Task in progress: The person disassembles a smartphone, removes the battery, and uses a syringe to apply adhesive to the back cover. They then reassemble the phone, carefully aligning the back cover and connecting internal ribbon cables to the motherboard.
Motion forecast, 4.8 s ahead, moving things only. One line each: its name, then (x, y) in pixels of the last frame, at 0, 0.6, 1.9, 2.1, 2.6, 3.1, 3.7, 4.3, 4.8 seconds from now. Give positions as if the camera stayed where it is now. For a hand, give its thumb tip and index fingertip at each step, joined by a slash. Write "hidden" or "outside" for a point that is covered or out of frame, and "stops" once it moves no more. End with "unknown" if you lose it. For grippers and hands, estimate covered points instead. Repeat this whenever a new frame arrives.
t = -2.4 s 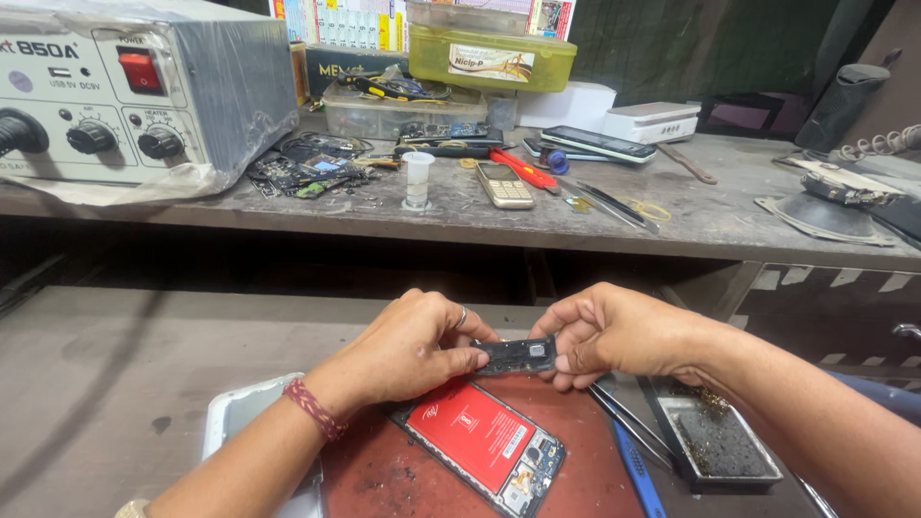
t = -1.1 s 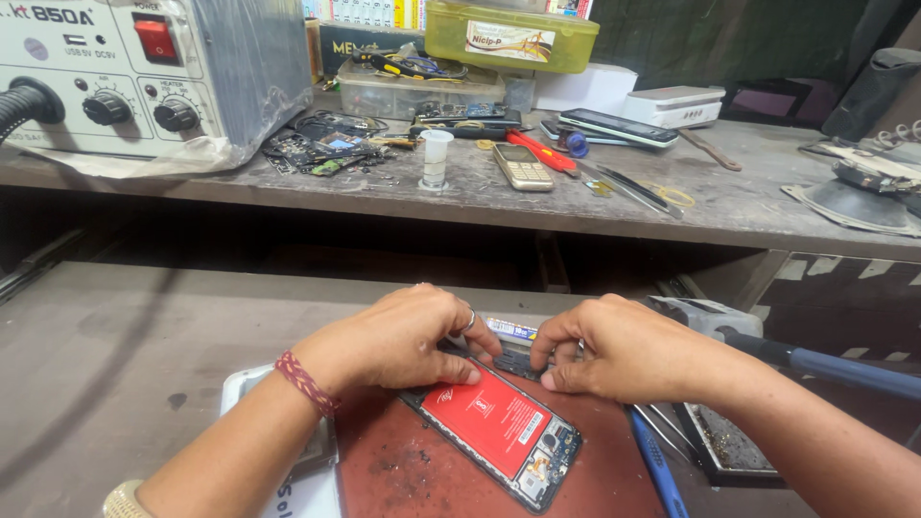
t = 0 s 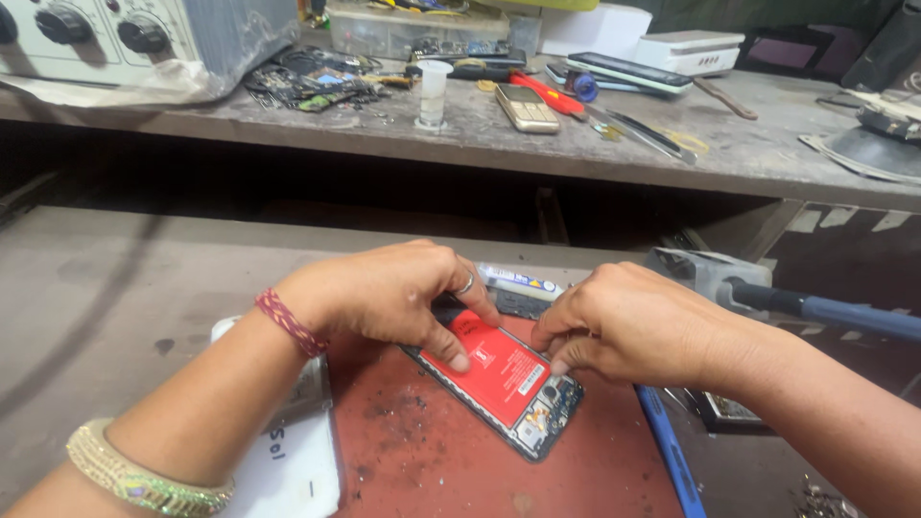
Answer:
red phone battery: (489, 366) (489, 366) (495, 363) (491, 356) (507, 288) (409, 239) (380, 269) (371, 274) (348, 254)
opened black smartphone: (495, 374) (497, 372) (499, 372) (498, 375) (505, 362) (497, 349) (497, 349) (497, 349) (508, 354)
syringe with printed label: (518, 281) (518, 281) (518, 281) (518, 281) (518, 281) (518, 281) (473, 247) (468, 251) (475, 246)
left hand: (456, 374)/(492, 322) (427, 388)/(499, 318) (437, 395)/(501, 321) (432, 397)/(496, 322) (481, 364)/(517, 286) (391, 291)/(393, 232) (362, 311)/(362, 252) (377, 321)/(409, 257) (401, 359)/(462, 277)
right hand: (555, 370)/(532, 344) (556, 367)/(539, 342) (559, 378)/(530, 340) (548, 358)/(518, 330) (550, 221)/(527, 260) (487, 223)/(472, 223) (497, 263)/(491, 251) (485, 282)/(480, 254) (506, 317)/(498, 302)

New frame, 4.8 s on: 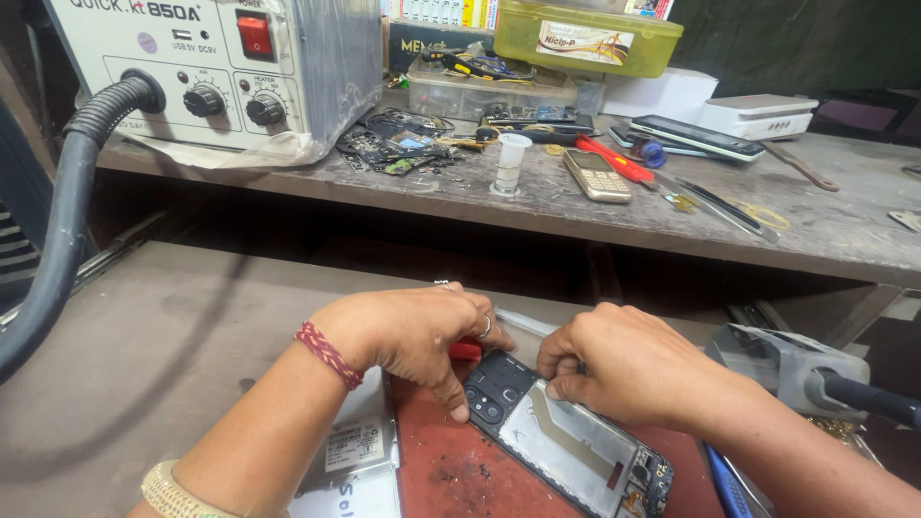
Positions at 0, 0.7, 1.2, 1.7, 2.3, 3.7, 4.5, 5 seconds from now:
opened black smartphone: (564, 439) (582, 458) (587, 470) (584, 479) (576, 484) (570, 470) (563, 462) (562, 458)
black and silver tweezers: (749, 482) (749, 482) (749, 482) (749, 482) (749, 482) (591, 317) (607, 319) (609, 326)
left hand: (448, 424)/(511, 343) (488, 430)/(564, 363) (496, 428)/(505, 385) (526, 463)/(511, 392) (515, 453)/(510, 400) (577, 379)/(559, 377) (533, 411)/(532, 389) (536, 420)/(531, 393)
right hand: (556, 392)/(547, 374) (582, 425)/(566, 388) (584, 438)/(534, 385) (586, 451)/(532, 398) (592, 444)/(550, 406) (582, 291)/(604, 314) (591, 325)/(587, 339) (588, 335)/(585, 350)

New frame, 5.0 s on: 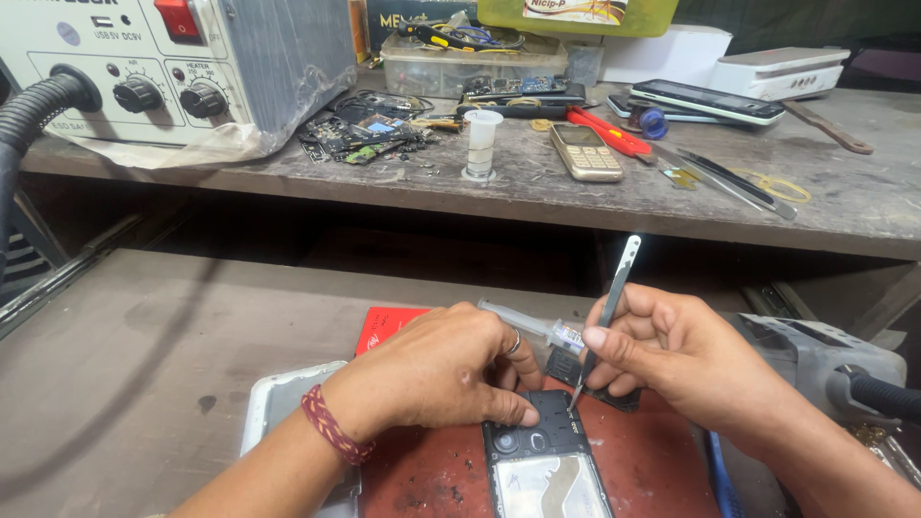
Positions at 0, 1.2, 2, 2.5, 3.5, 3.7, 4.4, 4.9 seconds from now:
opened black smartphone: (544, 482) (555, 500) (542, 492) (543, 496) (537, 492) (548, 494) stops
black and silver tweezers: (604, 322) (606, 315) (618, 311) (626, 315) (631, 311) (619, 315) (611, 319) (611, 319)
left hand: (527, 427)/(522, 396) (530, 467)/(527, 403) (525, 461)/(539, 392) (531, 460)/(545, 386) (533, 459)/(558, 387) (542, 473)/(569, 381) (533, 457)/(559, 356) (533, 456)/(559, 355)
right hand: (586, 329)/(585, 344) (593, 328)/(583, 335) (594, 332)/(594, 346) (595, 331)/(591, 333) (605, 316)/(609, 343) (598, 326)/(598, 351) (587, 329)/(582, 347) (586, 328)/(585, 351)

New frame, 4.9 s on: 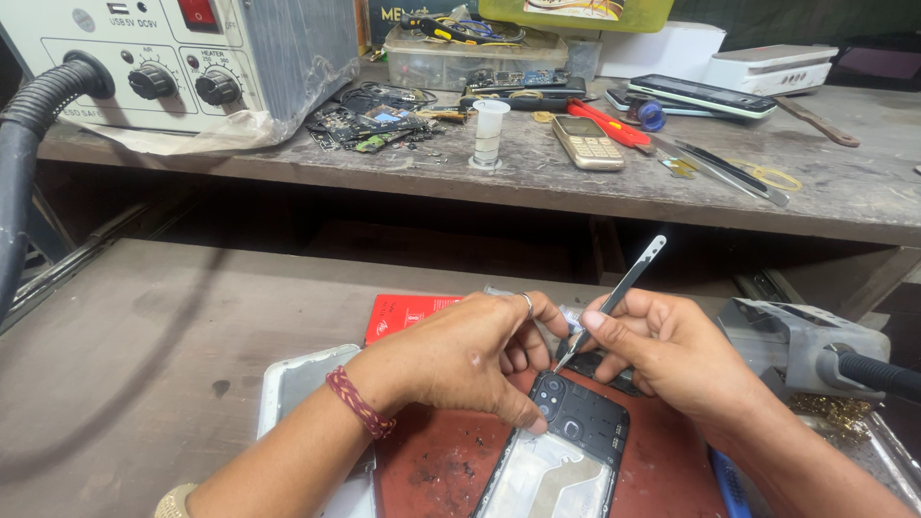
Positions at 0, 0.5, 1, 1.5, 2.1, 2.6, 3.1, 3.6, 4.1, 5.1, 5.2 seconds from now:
opened black smartphone: (554, 470) (555, 471) (553, 468) (554, 470) (555, 472) (558, 470) (560, 468) (560, 468) (562, 467) (558, 449) (561, 449)
left hand: (538, 434)/(561, 339) (540, 437)/(562, 340) (536, 431)/(563, 334) (535, 432)/(565, 329) (538, 435)/(566, 333) (542, 439)/(570, 336) (523, 375)/(566, 330) (538, 399)/(572, 339) (551, 439)/(571, 378) (534, 423)/(504, 366) (537, 429)/(508, 364)
right hand: (587, 313)/(585, 336) (590, 309)/(589, 335) (591, 308)/(586, 328) (594, 307)/(588, 327) (594, 315)/(586, 330) (586, 312)/(581, 331) (579, 332)/(566, 329) (590, 316)/(585, 322) (595, 306)/(598, 327) stops

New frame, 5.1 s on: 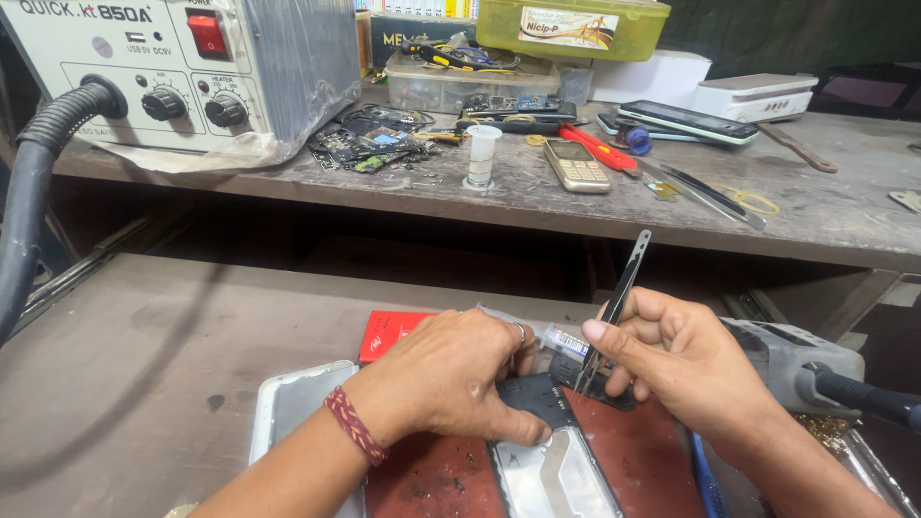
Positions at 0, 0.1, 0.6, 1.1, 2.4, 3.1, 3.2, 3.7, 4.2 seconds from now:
opened black smartphone: (554, 468) (556, 468) (567, 466) (600, 469) (613, 475) (616, 482) (617, 483) (614, 487) (609, 484)
black and silver tweezers: (612, 312) (611, 314) (604, 323) (611, 325) (604, 330) (591, 326) stops
left hand: (531, 441)/(501, 384) (534, 447)/(505, 382) (536, 447)/(562, 359) (510, 462)/(541, 378) (512, 494)/(526, 397) (514, 495)/(527, 402) (513, 497)/(527, 400) (497, 498)/(538, 397) (479, 494)/(529, 400)
right hand: (589, 325)/(593, 344) (586, 327)/(591, 346) (587, 336)/(583, 336) (597, 341)/(590, 352) (585, 338)/(583, 345) (569, 341)/(564, 342) (571, 340)/(568, 345) (569, 339)/(573, 349) (561, 340)/(566, 348)

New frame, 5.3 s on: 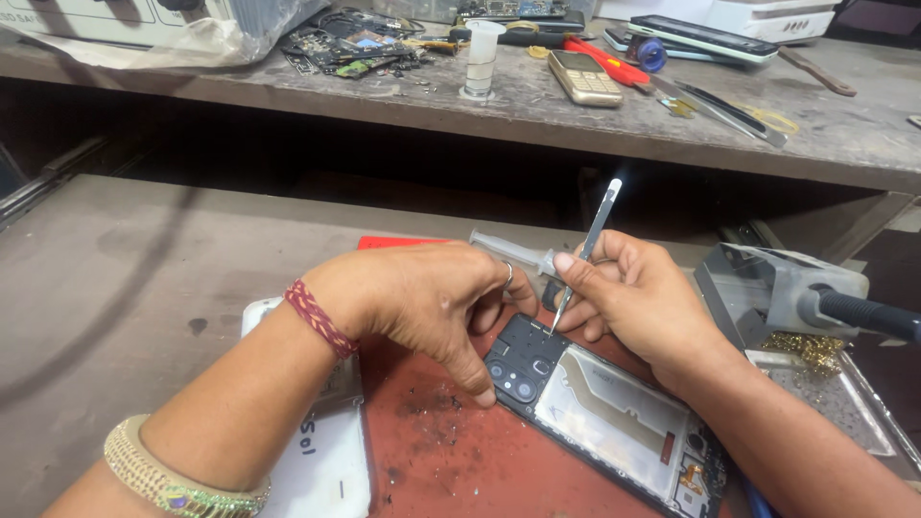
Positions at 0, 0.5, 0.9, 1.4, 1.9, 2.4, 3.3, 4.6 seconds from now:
left hand: (472, 405)/(519, 327) (477, 409)/(515, 334) (479, 406)/(511, 331) (475, 404)/(504, 331) (478, 399)/(501, 333) (477, 400)/(503, 332) (475, 406)/(512, 327) (479, 411)/(516, 324)

